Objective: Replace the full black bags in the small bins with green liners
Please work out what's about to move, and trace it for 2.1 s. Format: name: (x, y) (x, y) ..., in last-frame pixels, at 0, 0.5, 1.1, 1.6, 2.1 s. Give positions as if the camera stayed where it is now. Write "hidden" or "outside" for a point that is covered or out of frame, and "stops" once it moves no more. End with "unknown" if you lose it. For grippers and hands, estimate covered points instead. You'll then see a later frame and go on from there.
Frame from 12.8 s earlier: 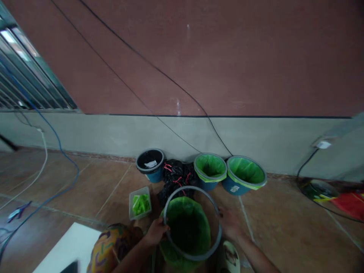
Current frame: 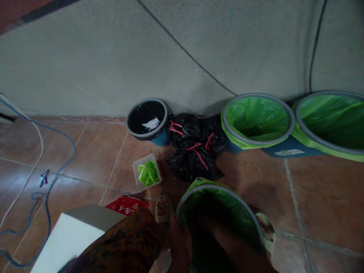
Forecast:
green bin liner: hidden hidden (212, 217) (211, 229) (214, 235)

